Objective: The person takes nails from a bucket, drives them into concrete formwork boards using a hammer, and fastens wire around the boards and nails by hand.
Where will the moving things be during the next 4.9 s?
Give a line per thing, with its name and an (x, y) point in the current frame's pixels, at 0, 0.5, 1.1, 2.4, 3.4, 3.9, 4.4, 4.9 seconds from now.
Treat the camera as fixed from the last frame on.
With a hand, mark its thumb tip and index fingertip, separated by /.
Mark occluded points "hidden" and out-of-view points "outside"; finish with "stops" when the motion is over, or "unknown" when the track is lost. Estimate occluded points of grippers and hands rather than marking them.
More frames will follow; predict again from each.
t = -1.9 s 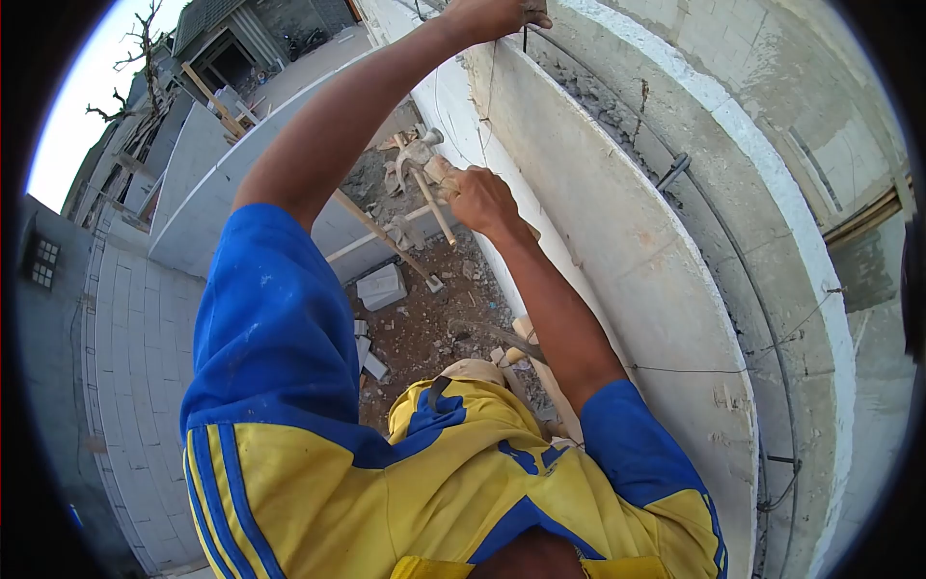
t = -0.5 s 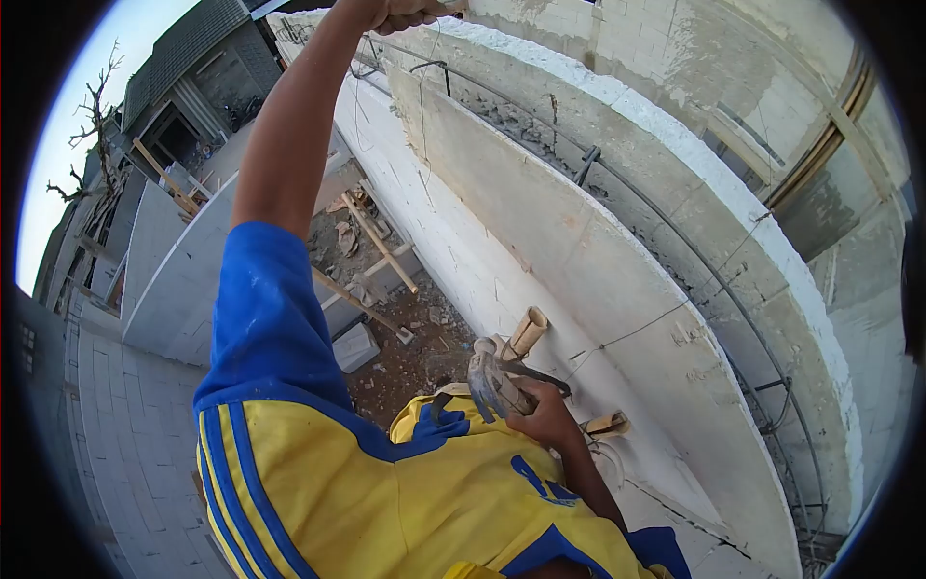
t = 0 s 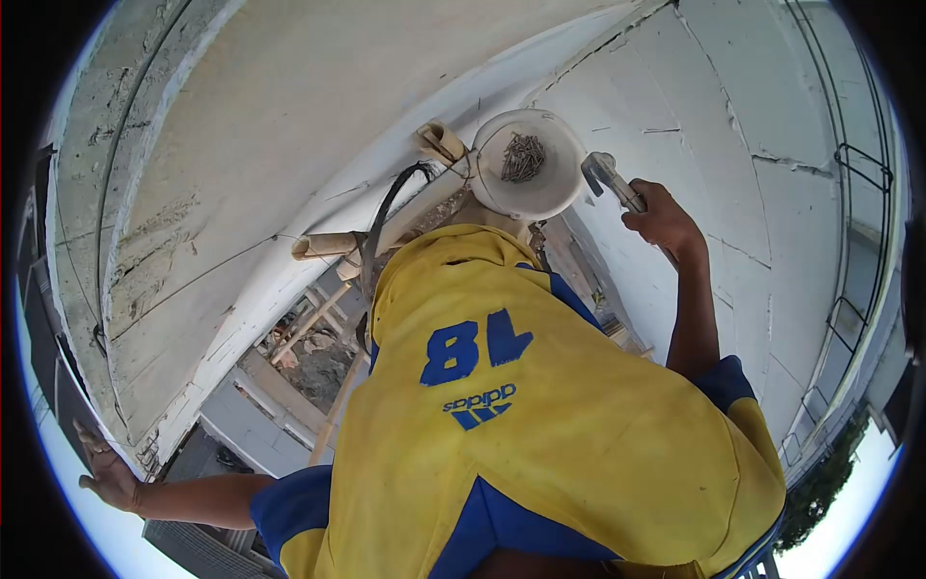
claw hammer with wooden handle: (616, 184) (574, 176) (551, 186) (519, 193) hidden hidden hidden hidden
steel nail: hidden hidden hidden hidden (147, 483) hidden (71, 388) (77, 378)
left hand: (79, 441)/(78, 409) (55, 376)/(61, 354) (42, 320)/(40, 302) (51, 288)/(61, 297) unknown
right hand: (626, 216)/(626, 205) (568, 202)/(565, 195) (554, 208)/(562, 195) (515, 144)/(521, 144) (157, 520)/(133, 449) (282, 544)/(192, 459) (517, 187)/(524, 167) (522, 183)/(521, 172)

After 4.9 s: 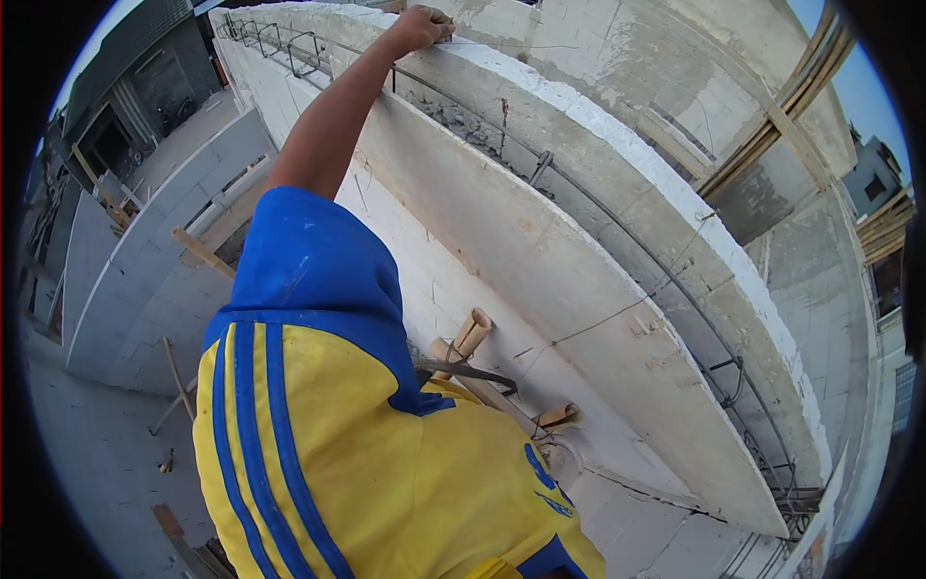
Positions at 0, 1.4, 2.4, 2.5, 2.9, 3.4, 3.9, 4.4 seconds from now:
claw hammer with wooden handle: hidden (580, 519) outside (468, 9) (488, 1) (491, 16) (484, 18) (494, 5)
right hand: (531, 476)/(534, 471) (577, 549)/(580, 532) (466, 2)/outside (466, 10)/(478, 11) (476, 13)/(487, 6) (486, 24)/(499, 12) (480, 18)/(490, 12) (477, 10)/(488, 7)

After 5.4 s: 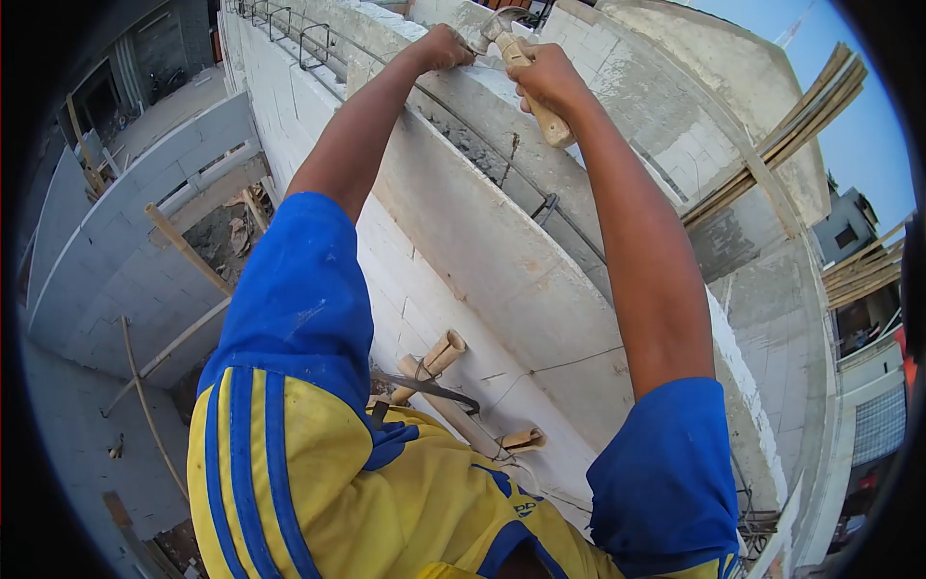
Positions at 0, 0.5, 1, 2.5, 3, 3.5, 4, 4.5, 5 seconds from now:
claw hammer with wooden handle: (515, 59) (510, 60) (581, 118) hidden hidden hidden hidden hidden hidden
thin tie wire: hidden hidden hidden hidden hidden hidden (458, 48) (484, 62) (470, 60)
right hand: (513, 65)/(523, 62) (508, 62)/(518, 63) (625, 151)/(609, 115) unknown

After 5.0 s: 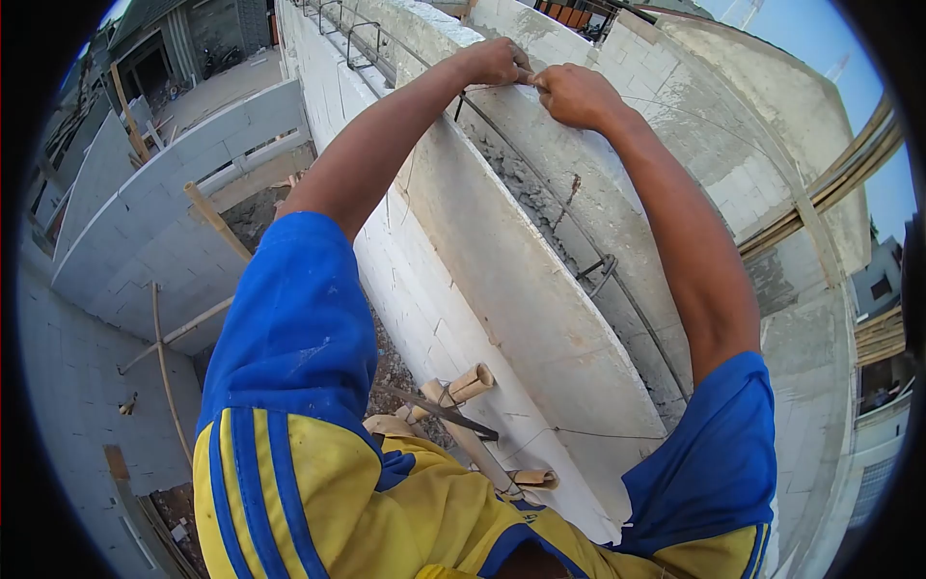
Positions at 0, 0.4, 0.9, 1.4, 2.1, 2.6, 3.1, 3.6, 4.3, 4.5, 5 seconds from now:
thin tie wire: (532, 81) (547, 79) (507, 63) (543, 73) (539, 76) (521, 65) (556, 86) (511, 105) stops
left hand: (528, 76)/(523, 65) (524, 69)/(525, 54) (508, 59)/(509, 54) (500, 60)/(506, 55) (502, 62)/(515, 58) (500, 59)/(515, 55) (504, 60)/(522, 50) (494, 82)/(480, 73) (665, 487)/(729, 425) (660, 495)/(719, 454) (645, 495)/(689, 499)
right hand: (552, 90)/(544, 84) (554, 75)/(564, 70) (549, 71)/(540, 67) (546, 54)/(544, 48) (545, 65)/(542, 67) (546, 81)/(547, 79) (576, 87)/(589, 82) (773, 481)/(795, 418) outside (508, 574)/(510, 569) (499, 484)/(501, 478)

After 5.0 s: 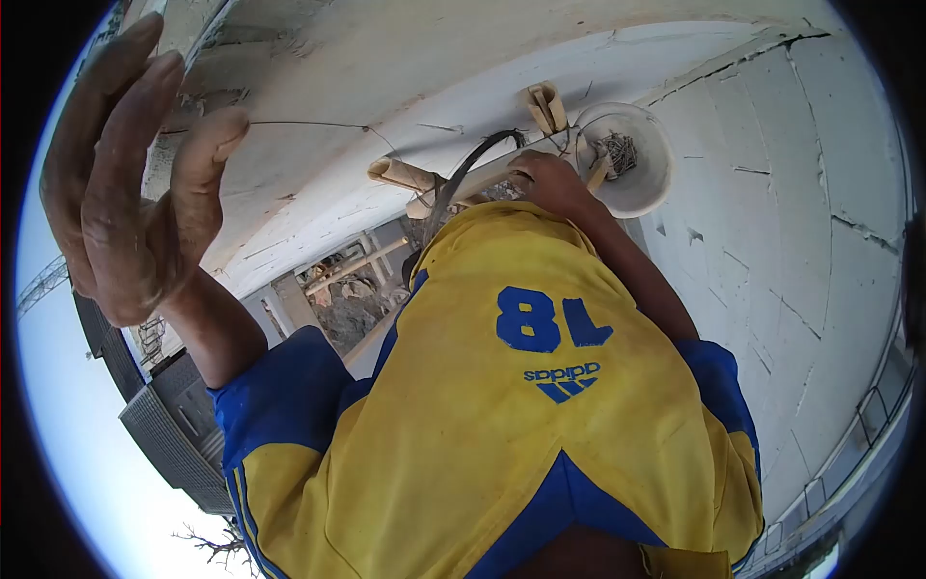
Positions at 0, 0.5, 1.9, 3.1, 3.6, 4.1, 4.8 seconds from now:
thin tie wire: hidden (444, 187) (441, 180) (851, 155) (836, 116) (790, 8) (775, 11)
left hand: (239, 119)/(178, 47) (433, 193)/(425, 188) (439, 191)/(432, 190) unknown
right hand: (517, 173)/(515, 165) (452, 162)/(447, 164) (422, 159)/(426, 146) (839, 180)/(846, 143) (859, 137)/(860, 130) (805, 31)/(811, 35) (815, 38)/(814, 34)

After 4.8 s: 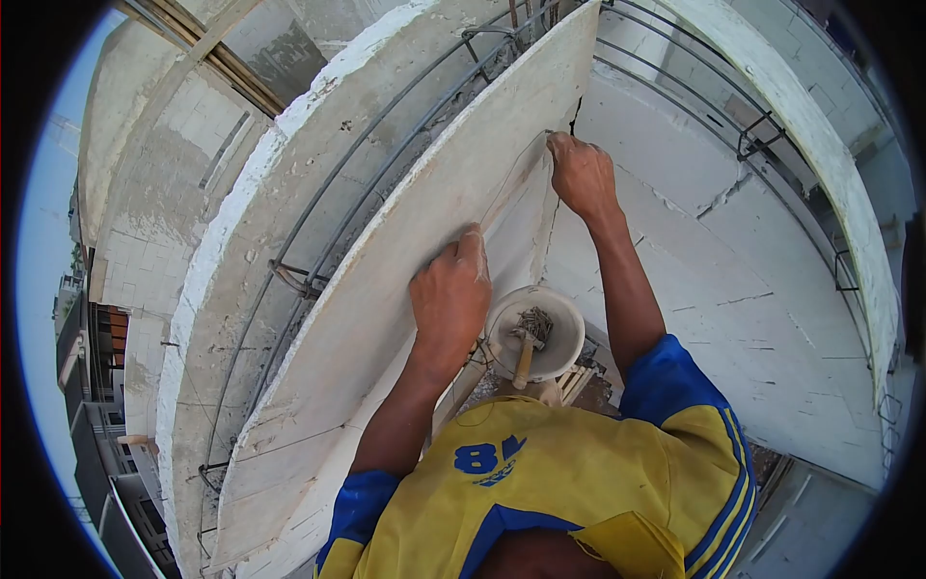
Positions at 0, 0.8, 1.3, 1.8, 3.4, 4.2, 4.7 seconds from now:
claw hammer with wooden handle: (524, 356) (524, 356) (524, 356) hidden (585, 206) (545, 330) (531, 367)
thin tie wire: (512, 174) (488, 232) hidden hidden (514, 56) hidden hidden
left hand: (477, 243)/(472, 228) (378, 361)/(394, 348) unknown
right hand: (557, 140)/(557, 135) (550, 120)/(558, 125) unknown

